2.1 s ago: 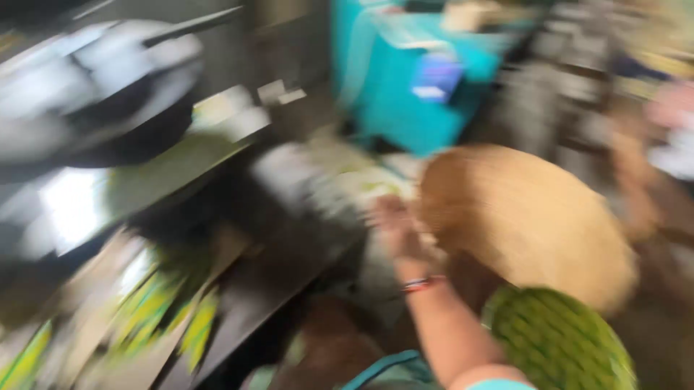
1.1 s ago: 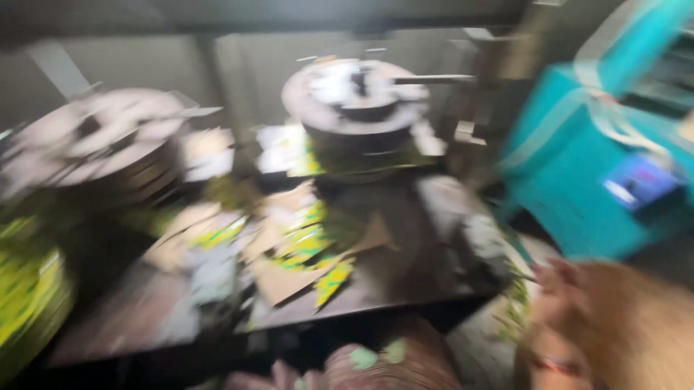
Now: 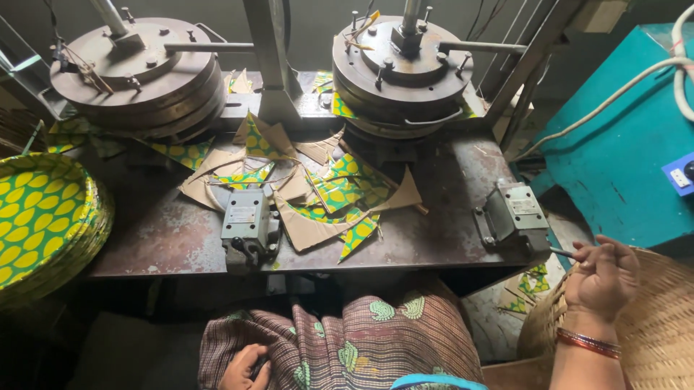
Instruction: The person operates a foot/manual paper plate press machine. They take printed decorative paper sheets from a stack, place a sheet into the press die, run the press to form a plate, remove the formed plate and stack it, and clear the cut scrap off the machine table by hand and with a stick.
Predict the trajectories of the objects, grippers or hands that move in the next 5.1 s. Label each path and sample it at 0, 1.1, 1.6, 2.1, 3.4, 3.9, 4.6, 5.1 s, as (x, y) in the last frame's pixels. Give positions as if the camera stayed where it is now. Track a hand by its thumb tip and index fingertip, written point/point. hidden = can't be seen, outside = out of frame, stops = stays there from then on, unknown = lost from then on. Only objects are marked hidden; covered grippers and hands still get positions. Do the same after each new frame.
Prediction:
curved leaf-printed paper offcut: (345, 108) (345, 108) (393, 134) (398, 200) (315, 134) (303, 176) (296, 213) (296, 213)
black-handled valve lever: (570, 255) hidden (581, 210) (581, 210) hidden hidden hidden hidden
right hand: (605, 247)/(600, 248) (566, 171)/(574, 169) (464, 129)/(461, 130) (396, 219)/(393, 213) (320, 136)/(331, 138) (329, 185)/(334, 172) (390, 232)/(391, 217) (386, 255)/(384, 240)

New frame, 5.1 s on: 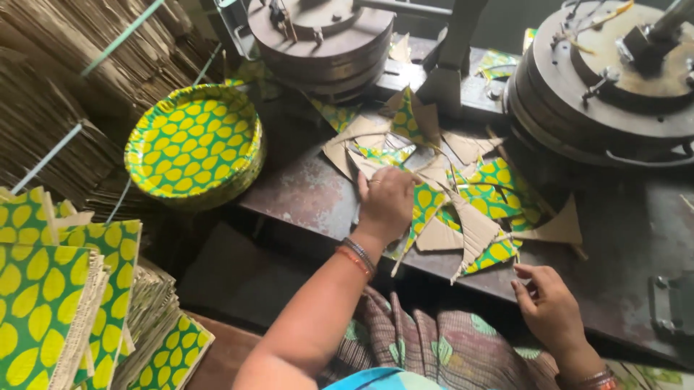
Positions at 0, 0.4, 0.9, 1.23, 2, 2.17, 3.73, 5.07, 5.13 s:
green and yellow paper plate: hidden hidden hidden hidden hidden hidden (325, 134) (208, 136) (208, 136)
left hand: (411, 189)/(417, 187) (408, 188)/(414, 186) (405, 187)/(410, 185) (405, 186)/(406, 185) (406, 184)/(409, 184) (408, 186)/(412, 187) (331, 191)/(337, 183) (98, 282)/(40, 260) (77, 312)/(2, 288)
right hand: (514, 284)/(517, 267) (512, 257)/(524, 242) (510, 255)/(523, 243) (511, 255)/(523, 245) (516, 250)/(526, 238) (515, 250)/(526, 238) (494, 222)/(508, 212) (527, 248)/(541, 244) (525, 248)/(540, 244)

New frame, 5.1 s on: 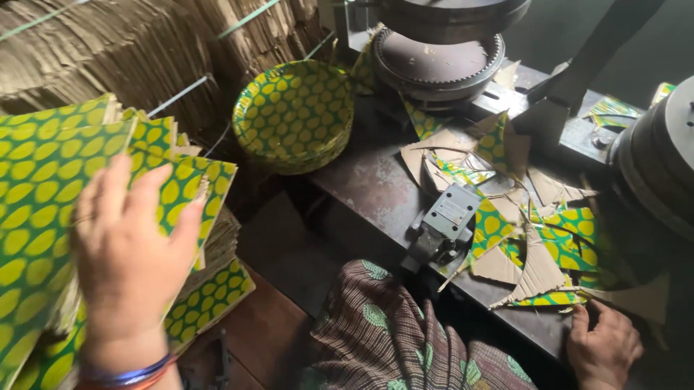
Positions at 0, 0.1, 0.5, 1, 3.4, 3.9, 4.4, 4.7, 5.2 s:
leaf-printed paper sheet: (43, 206) (29, 214) outside (240, 229) (397, 45) (398, 46) (340, 46) stops
black-handled valve lever: hidden hidden hidden hidden (479, 261) (479, 261) (426, 261) (394, 261) (384, 259)
left hand: (202, 204)/(168, 171) (179, 223)/(136, 185) (60, 278)/(65, 246) (202, 327)/(233, 291) unknown
right hand: (577, 307)/(594, 307) (575, 306)/(593, 307) (592, 306)/(598, 306) (622, 320)/(672, 309) (447, 94)/(438, 78) (450, 94)/(440, 79) (426, 219)/(411, 216) (389, 233)/(376, 238) (366, 244)/(357, 244)

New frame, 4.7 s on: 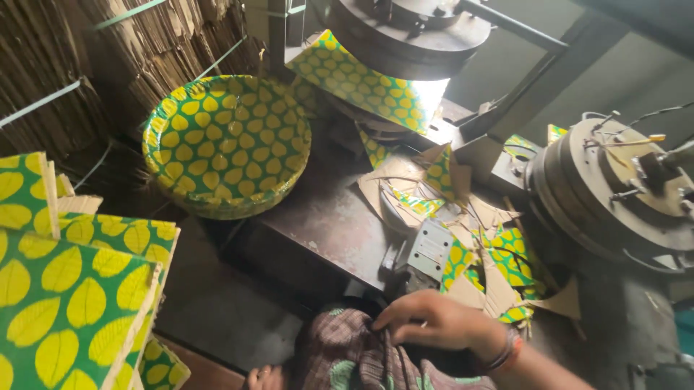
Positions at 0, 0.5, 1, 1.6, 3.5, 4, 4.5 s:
left hand: (282, 349)/(280, 339) (279, 359)/(277, 349) (275, 362)/(273, 353) (272, 358)/(270, 349) unknown
right hand: (409, 310)/(384, 313) (386, 328)/(363, 324) (386, 332)/(365, 324) (383, 332)/(364, 320) (420, 270)/(417, 259) (416, 263)/(411, 247) (392, 363)/(377, 336)

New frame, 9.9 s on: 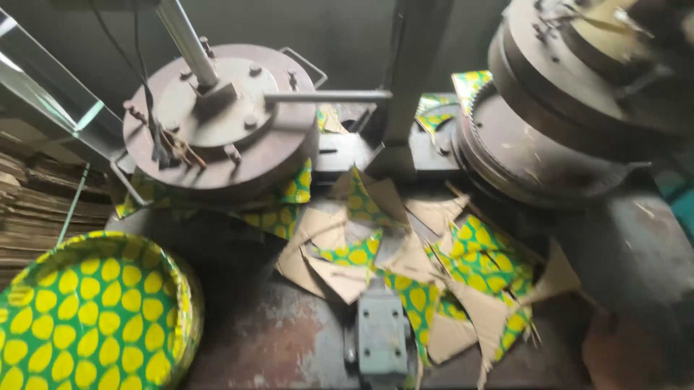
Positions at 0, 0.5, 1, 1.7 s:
brown triangular paper offcut: (556, 275) (556, 275) (589, 294) outside
right hand: (600, 307)/(613, 318) (582, 301)/(592, 289) (664, 321)/(674, 312) outside

